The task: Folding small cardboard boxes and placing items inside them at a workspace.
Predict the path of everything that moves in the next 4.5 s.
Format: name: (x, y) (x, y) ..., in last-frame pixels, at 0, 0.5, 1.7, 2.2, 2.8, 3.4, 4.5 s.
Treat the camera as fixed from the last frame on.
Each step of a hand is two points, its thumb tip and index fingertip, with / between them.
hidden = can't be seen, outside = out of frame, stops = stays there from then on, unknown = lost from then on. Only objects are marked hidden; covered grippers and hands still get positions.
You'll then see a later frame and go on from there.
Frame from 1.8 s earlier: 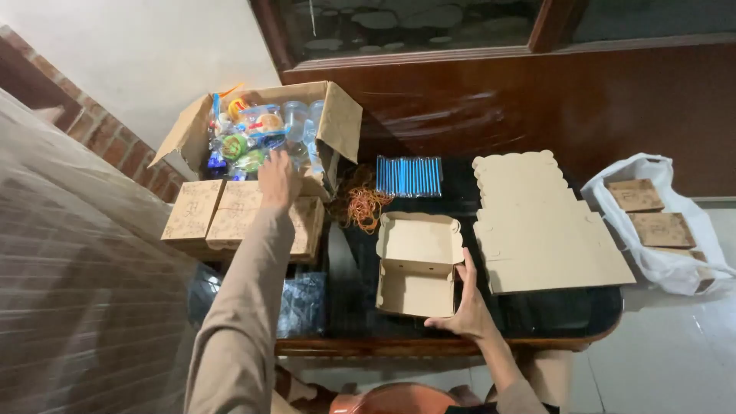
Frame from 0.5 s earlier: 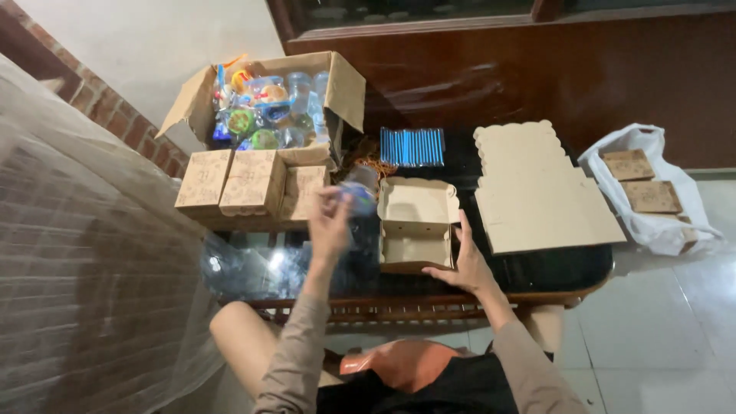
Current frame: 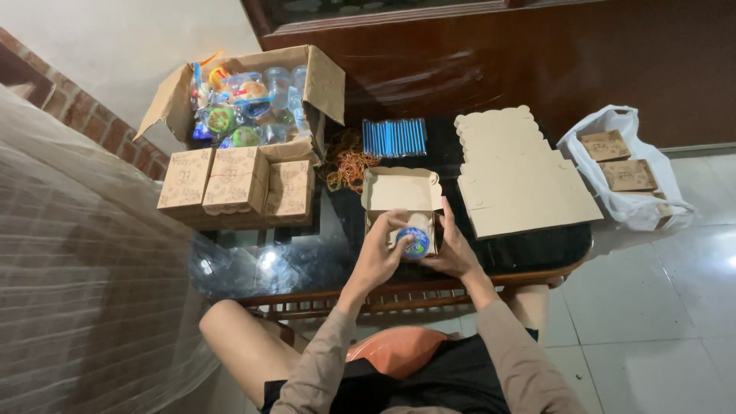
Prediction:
green wrapped cupcake: (245, 137) (245, 137) (245, 137) (245, 137) hidden hidden (393, 233)
left hand: (413, 237)/(407, 226) (408, 209)/(404, 227) (414, 221)/(393, 221) (413, 224)/(402, 231) (272, 132)/(269, 142) (258, 141)/(253, 140) (392, 243)/(394, 230)
right hand: (409, 262)/(441, 198) (410, 265)/(444, 199) (405, 268)/(431, 208) stops

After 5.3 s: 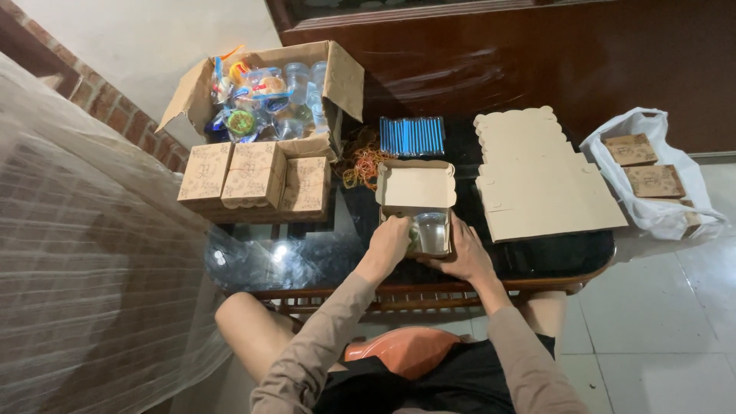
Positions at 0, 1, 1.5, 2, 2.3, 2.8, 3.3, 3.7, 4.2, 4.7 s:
blue wrapped snack bar: hidden hidden hidden hidden hidden (264, 112) (410, 217) (407, 233) stops
left hand: (406, 241)/(404, 230) (391, 218)/(387, 218) (225, 135)/(221, 139) (233, 139)/(221, 136) (222, 129)/(212, 132) (261, 122)/(250, 114) (394, 219)/(396, 208) (397, 232)/(398, 223) (377, 226)/(377, 219) (383, 221)/(373, 212)
right hand: (422, 265)/(448, 208) (426, 262)/(447, 206) (421, 262)/(448, 210) (423, 263)/(448, 212) (424, 262)/(447, 210) (425, 262)/(444, 208) (425, 260)/(444, 205) (423, 261)/(445, 207) (446, 256)/(446, 205) (463, 177)/(460, 168)

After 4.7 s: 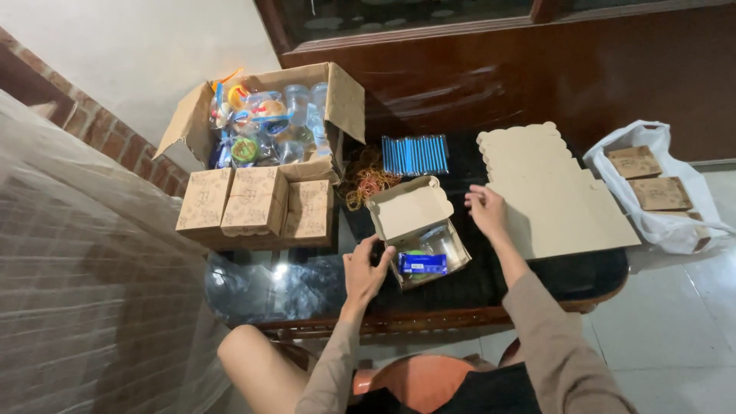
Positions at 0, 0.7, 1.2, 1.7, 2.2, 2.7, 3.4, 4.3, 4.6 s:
strip of blue straws: (415, 155) (415, 155) (415, 155) (415, 155) (411, 158) (405, 156) (399, 158) stops
left hand: (394, 248)/(383, 237) (390, 246)/(387, 257) (391, 246)/(389, 258) (360, 225)/(359, 216) (435, 173)/(440, 168) (426, 176)/(432, 161) (424, 177)/(433, 163) (426, 174)/(437, 159) (430, 171)/(436, 162)
right hand: (471, 197)/(468, 187) (440, 155)/(448, 151) (443, 163)/(443, 162) (440, 160)/(439, 163) (441, 158)/(441, 157) (440, 155)/(441, 154) (438, 160)/(441, 154) stops

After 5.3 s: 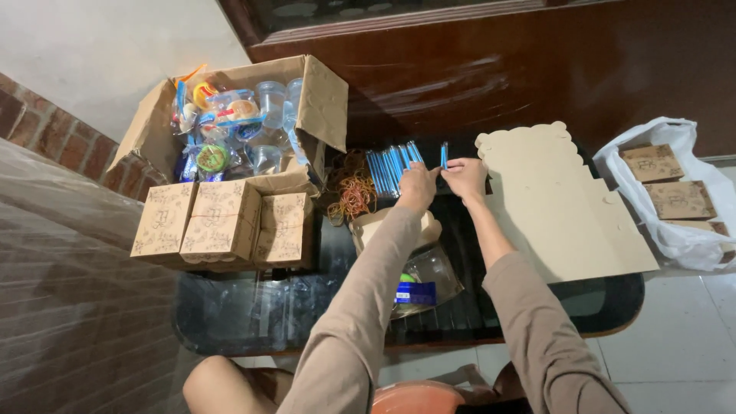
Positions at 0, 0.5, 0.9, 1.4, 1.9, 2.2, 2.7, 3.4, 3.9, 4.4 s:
small kraft snack box: (421, 263) (421, 263) (421, 263) (421, 263) (421, 263) (421, 263) (421, 263) (406, 263) stops
wrapped blue straw: (444, 161) (440, 161) (450, 161) (470, 188) (465, 194) (466, 193) (469, 215) (421, 281) (415, 308) (415, 308)
strip of blue straws: (394, 167) (393, 166) (393, 165) (393, 166) (405, 171) (411, 173) stops
left hand: (431, 176)/(440, 170) (430, 176)/(446, 164) (434, 174)/(446, 166) (433, 179)/(434, 167) (448, 176)/(438, 164) (425, 167)/(425, 163) (352, 277)/(351, 268) (377, 274)/(373, 260) (376, 273)/(371, 264) (379, 275)/(370, 266)
right hand: (440, 172)/(447, 164) (448, 174)/(442, 167) (450, 172)/(449, 168) (472, 208)/(473, 197) (469, 209)/(472, 198) (474, 210)/(471, 195) (467, 229)/(469, 224) (439, 280)/(437, 277) (450, 287)/(436, 276) (453, 282)/(457, 258)

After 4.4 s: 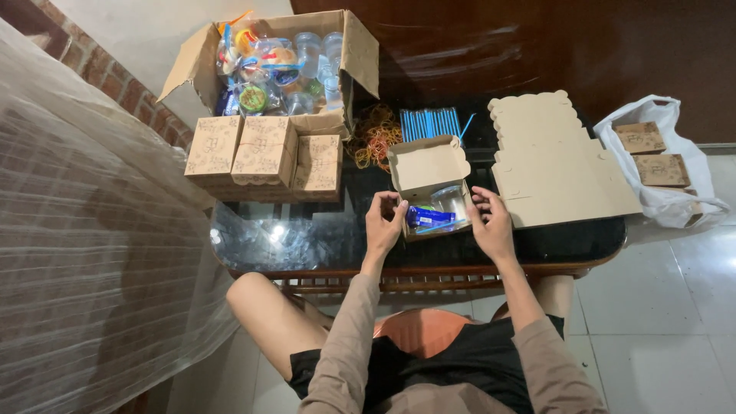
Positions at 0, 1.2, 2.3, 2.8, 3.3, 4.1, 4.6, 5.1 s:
small kraft snack box: (430, 190) (442, 201) (442, 206) stops
left hand: (405, 202)/(397, 196) (406, 202)/(397, 180) (419, 229)/(402, 188) (425, 237)/(421, 201) (429, 239)/(418, 200) (431, 238)/(414, 201) (433, 233)/(410, 203) (433, 230)/(410, 203)
right hand: (470, 208)/(475, 189) (483, 206)/(480, 175) (473, 231)/(471, 196) (476, 231)/(470, 204) (474, 232)/(474, 205) (480, 229)/(474, 208) (476, 230)/(471, 210) (462, 232)/(471, 211)

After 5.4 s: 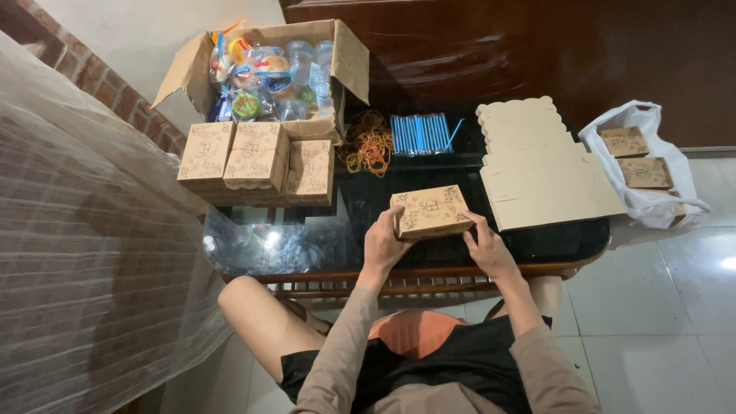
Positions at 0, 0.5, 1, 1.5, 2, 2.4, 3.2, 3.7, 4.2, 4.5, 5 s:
left hand: (419, 233)/(402, 209) (418, 231)/(400, 204) (415, 235)/(402, 204) (413, 233)/(401, 208) (400, 233)/(390, 204) (410, 244)/(406, 217) (410, 225)/(410, 205) stops
right hand: (463, 234)/(462, 214) (467, 227)/(465, 208) (465, 231)/(460, 214) (462, 232)/(459, 218) (461, 232)/(458, 219) (454, 242)/(457, 225) (424, 212)/(441, 181) (435, 200)/(455, 173) (378, 159)/(378, 153) (377, 154)/(379, 156) (385, 133)/(391, 138)

